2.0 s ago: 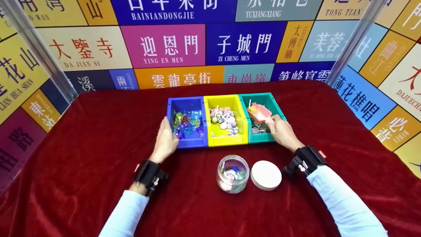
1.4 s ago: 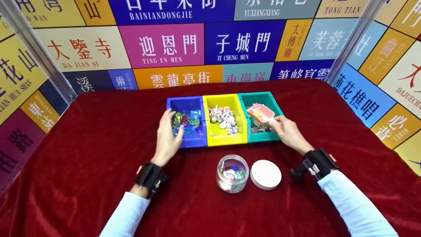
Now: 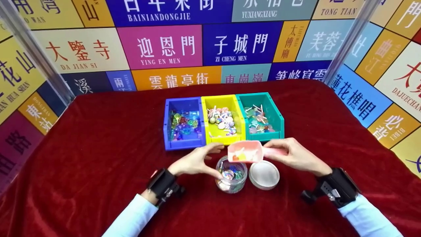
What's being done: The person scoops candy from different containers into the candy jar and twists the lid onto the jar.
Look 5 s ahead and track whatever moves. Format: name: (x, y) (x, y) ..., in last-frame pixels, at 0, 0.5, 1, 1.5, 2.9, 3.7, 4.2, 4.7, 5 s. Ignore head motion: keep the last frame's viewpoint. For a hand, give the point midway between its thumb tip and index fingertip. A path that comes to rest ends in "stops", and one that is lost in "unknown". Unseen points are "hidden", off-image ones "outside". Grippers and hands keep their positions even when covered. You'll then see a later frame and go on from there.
pink plastic scoop: (249, 151) (248, 160) (250, 160) (252, 160) (251, 153) (239, 132) (234, 129) (232, 126) (231, 124)
left hand: (227, 157) (232, 165) (232, 167) (233, 167) (231, 160) (187, 122) (171, 119) stops
right hand: (266, 152) (266, 157) (267, 157) (267, 159) (269, 151) (251, 129) (244, 126) (237, 119) (236, 117)

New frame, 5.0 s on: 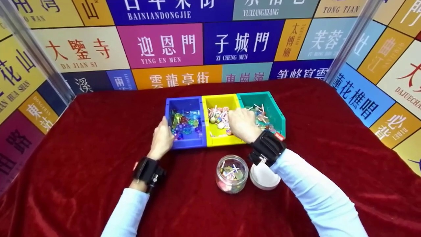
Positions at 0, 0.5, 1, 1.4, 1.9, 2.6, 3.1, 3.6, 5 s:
pink plastic scoop: (232, 124) (230, 121) (230, 129) (229, 125) (227, 124) (224, 124) (225, 121) (225, 118) (222, 117)
right hand: (237, 116) (238, 119) (239, 121) (241, 119) (232, 121) (230, 121) (233, 117) (236, 119) (231, 118)

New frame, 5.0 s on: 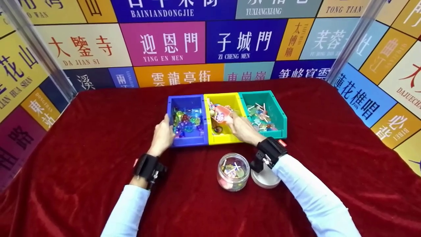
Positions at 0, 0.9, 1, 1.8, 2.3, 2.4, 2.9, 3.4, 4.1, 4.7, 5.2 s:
pink plastic scoop: (224, 115) (230, 113) (231, 113) (245, 129) (250, 149) (252, 151) (254, 156) (256, 157) (254, 157) (255, 153) (246, 142)
left hand: (175, 117) (175, 115) (176, 114) (215, 131) (230, 155) (231, 158) (235, 165) (234, 164) (235, 165) (234, 164) (214, 133)
right hand: (233, 116) (242, 117) (244, 117) (261, 133) (269, 151) (270, 153) (274, 156) (275, 157) (271, 157) (271, 153) (262, 143)

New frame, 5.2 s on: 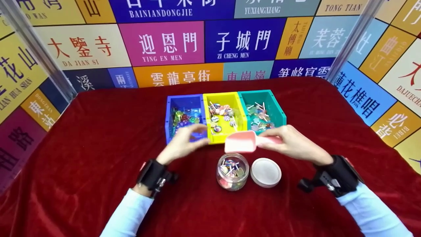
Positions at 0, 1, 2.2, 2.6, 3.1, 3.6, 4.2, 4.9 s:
pink plastic scoop: (245, 142) (192, 128) (186, 125) (183, 125) (182, 123) (182, 121) (184, 118) (188, 114)
left hand: (213, 132) (172, 116) stops
right hand: (261, 142) (208, 121) (198, 119) (189, 121) (193, 125) (195, 127) (197, 119) (201, 118)

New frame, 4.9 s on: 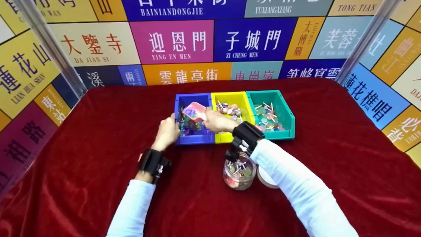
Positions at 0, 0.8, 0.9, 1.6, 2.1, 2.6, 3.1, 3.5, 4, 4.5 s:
pink plastic scoop: (196, 113) (221, 111) (226, 115) (248, 139) (254, 154) (258, 155) (261, 155) stops
left hand: (182, 116) (192, 107) (199, 109) (227, 132) (238, 156) (243, 165) stops
right hand: (209, 117) (236, 115) (242, 120) (266, 142) (274, 154) (278, 154) (278, 156) (279, 158) (280, 157) (280, 154)

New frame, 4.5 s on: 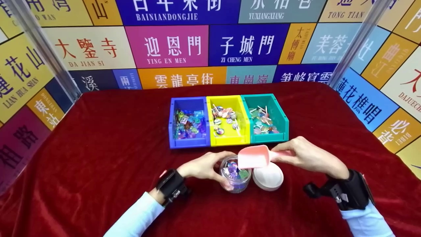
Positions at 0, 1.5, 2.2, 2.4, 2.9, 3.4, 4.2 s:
pink plastic scoop: (257, 157) (238, 125) (231, 128) (227, 129) (224, 123) (223, 119) (223, 117)
left hand: (237, 167) (177, 117) stops
right hand: (274, 156) (251, 121) (244, 124) (241, 124) (236, 120) (235, 120) (230, 116)

